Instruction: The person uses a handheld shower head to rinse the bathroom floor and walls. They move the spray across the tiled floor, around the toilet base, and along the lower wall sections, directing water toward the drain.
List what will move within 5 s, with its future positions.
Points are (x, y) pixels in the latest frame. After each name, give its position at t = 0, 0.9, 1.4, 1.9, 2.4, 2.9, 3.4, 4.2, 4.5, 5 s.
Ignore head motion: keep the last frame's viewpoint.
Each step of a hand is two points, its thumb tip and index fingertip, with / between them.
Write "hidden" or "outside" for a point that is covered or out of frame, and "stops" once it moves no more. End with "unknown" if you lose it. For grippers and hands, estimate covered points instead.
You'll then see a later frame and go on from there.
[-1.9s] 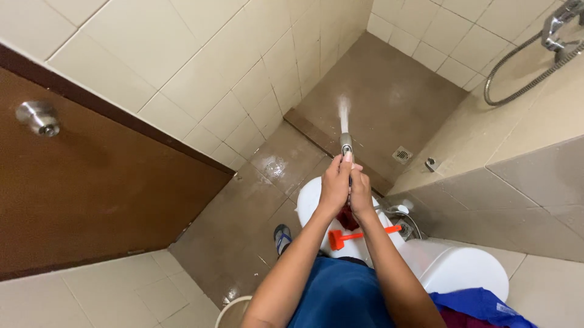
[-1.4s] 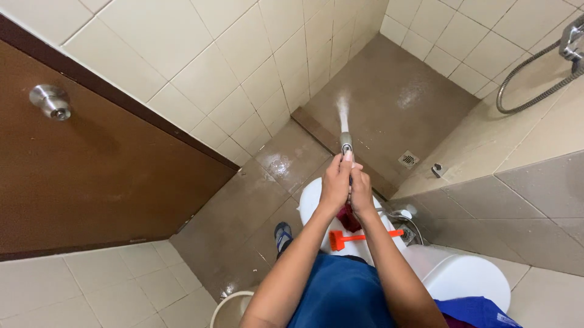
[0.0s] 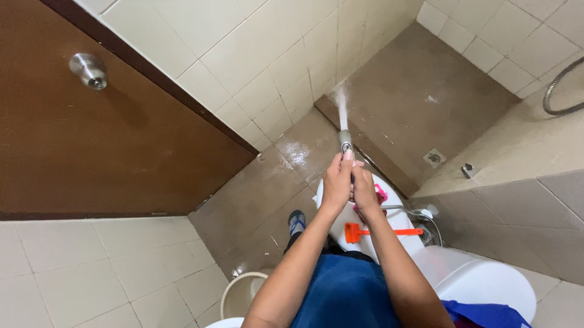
chrome handheld spray head: (346, 146) (341, 151) (328, 159) (319, 162) (321, 162) (331, 163) (340, 165) (350, 166) (354, 168) (367, 167)
left hand: (348, 154)/(354, 161) (342, 160)/(350, 165) (330, 166)/(336, 175) (320, 168)/(329, 177) (323, 169)/(331, 177) (333, 170)/(340, 180) (341, 173)/(348, 180) (350, 173)/(357, 182) (355, 173)/(361, 183) (367, 174)/(371, 183)
right hand: (355, 164)/(345, 176) (351, 167)/(343, 182) (339, 175)/(331, 188) (330, 177)/(323, 191) (332, 178)/(327, 193) (340, 179)/(334, 194) (349, 182)/(342, 196) (357, 182)/(350, 197) (361, 184)/(353, 198) (373, 183)/(361, 196)

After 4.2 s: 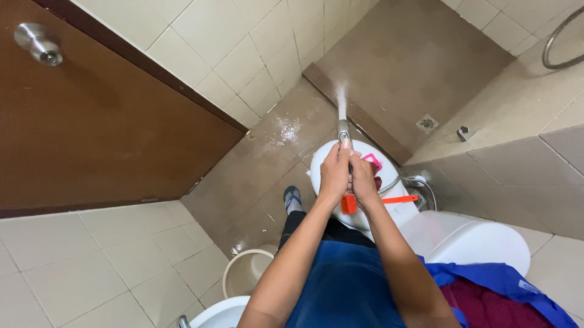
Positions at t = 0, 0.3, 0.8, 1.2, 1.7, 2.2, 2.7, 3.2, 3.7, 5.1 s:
chrome handheld spray head: (344, 136) (349, 137) (362, 135) (371, 131) (380, 126) (384, 118) (381, 111) (384, 103) (370, 104) (363, 107)
left hand: (345, 143)/(353, 152) (351, 143)/(357, 153) (363, 143)/(367, 152) (371, 139)/(377, 147) (381, 134)/(387, 143) (385, 126)/(391, 135) (387, 118)/(391, 127) (394, 113)/(396, 123) (378, 113)/(382, 122) (372, 116)/(377, 125)
right hand: (352, 152)/(346, 169) (357, 154)/(349, 170) (370, 152)/(357, 167) (377, 151)/(367, 168) (385, 145)/(373, 162) (386, 139)/(376, 154) (387, 130)/(380, 148) (391, 125)/(378, 138) (380, 123)/(366, 136) (374, 125)/(361, 139)

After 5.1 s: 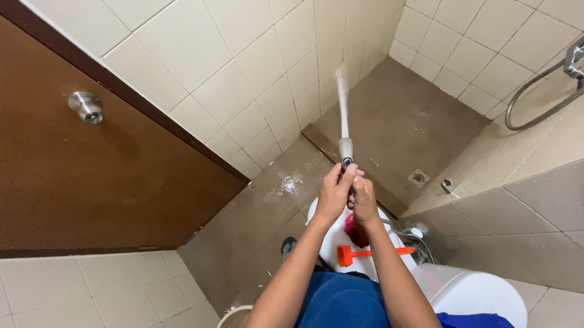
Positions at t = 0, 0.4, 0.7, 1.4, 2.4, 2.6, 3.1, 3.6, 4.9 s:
chrome handheld spray head: (347, 160) (346, 160) (343, 159) (338, 160) (327, 164) (324, 164) (319, 165) (316, 167) (305, 173)
left hand: (353, 168)/(359, 175) (352, 166)/(358, 174) (349, 165)/(355, 172) (344, 165)/(351, 173) (331, 169)/(338, 174) (329, 169)/(335, 176) (324, 169)/(330, 178) (320, 170)/(326, 179) (309, 178)/(316, 186)
right hand: (358, 176)/(348, 188) (355, 175)/(346, 188) (354, 175)/(343, 185) (349, 174)/(341, 188) (337, 178)/(327, 188) (336, 178)/(328, 192) (331, 177)/(321, 189) (328, 180)/(322, 195) (319, 186)/(312, 200)

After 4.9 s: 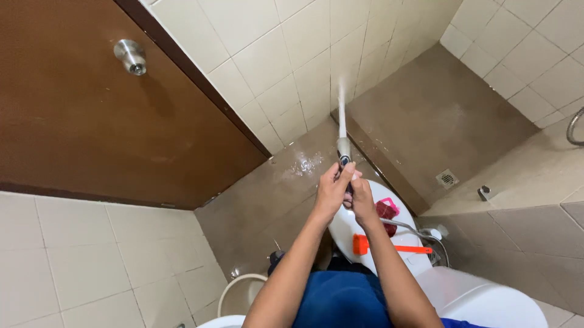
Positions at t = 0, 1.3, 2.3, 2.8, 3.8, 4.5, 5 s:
chrome handheld spray head: (344, 159) (329, 161) (309, 160) (300, 161) (280, 167) (278, 164) (301, 138)
left hand: (350, 165)/(354, 174) (334, 167)/(341, 175) (314, 165)/(321, 174) (304, 166)/(312, 174) (284, 170)/(293, 178) (278, 165)/(287, 175) (303, 140)/(310, 149)
right hand: (356, 174)/(345, 187) (342, 175)/(335, 191) (324, 172)/(317, 187) (316, 172)/(313, 190) (297, 175)/(296, 191) (294, 171)/(293, 189) (309, 151)/(305, 166)

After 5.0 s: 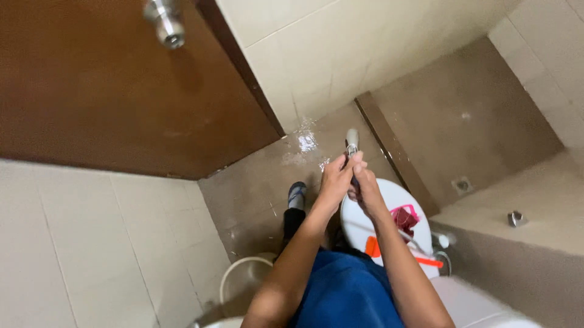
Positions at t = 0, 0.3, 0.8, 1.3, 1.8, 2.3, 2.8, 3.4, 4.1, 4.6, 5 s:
chrome handheld spray head: (352, 149) (379, 126) (420, 129) (499, 139) (567, 198) outside (512, 209) (469, 136) (480, 129) (428, 153) (406, 166)
left hand: (358, 154)/(361, 163) (381, 133)/(384, 143) (419, 134)/(423, 142) (503, 140)/(499, 150) (570, 195)/(546, 202) outside/(576, 229) (540, 191)/(514, 203) (471, 134)/(449, 134) (488, 125)/(474, 124) (438, 150)/(429, 149) (415, 163)/(407, 162)
right hand: (359, 165)/(349, 179) (384, 140)/(368, 154) (421, 142)/(397, 150) (506, 159)/(480, 143) (557, 206)/(533, 190) (572, 252)/(574, 231) (498, 202)/(485, 217) (493, 121)/(474, 137) (509, 125)/(485, 137) (450, 155)/(432, 164) (427, 169)/(411, 177)

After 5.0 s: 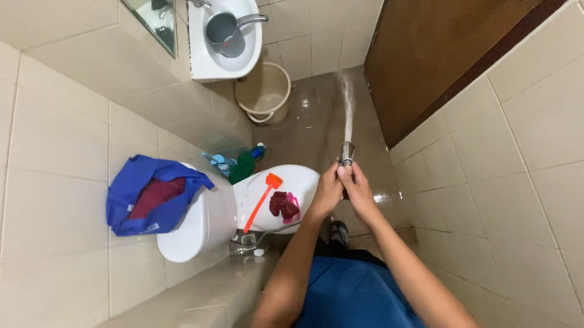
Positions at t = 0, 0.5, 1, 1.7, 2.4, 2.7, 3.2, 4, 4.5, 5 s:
chrome handheld spray head: (347, 160) (320, 155) (306, 149) (300, 151) (300, 161) (299, 166) (300, 169) (296, 165) (294, 159) (294, 156)
left hand: (347, 168)/(349, 168) (322, 162)/(326, 167) (307, 158)/(311, 163) (303, 158)/(307, 163) (303, 168)/(307, 171) (303, 173)/(307, 175) (303, 177)/(306, 180) (297, 174)/(302, 179) (292, 170)/(298, 170) (293, 167)/(297, 171)
right hand: (342, 169)/(337, 166) (316, 163)/(312, 164) (302, 158)/(298, 162) (296, 158)/(292, 162) (296, 169)/(293, 171) (296, 175)/(292, 177) (296, 179)/(293, 181) (294, 176)/(291, 169) (293, 166)/(288, 164) (293, 182)/(301, 165)

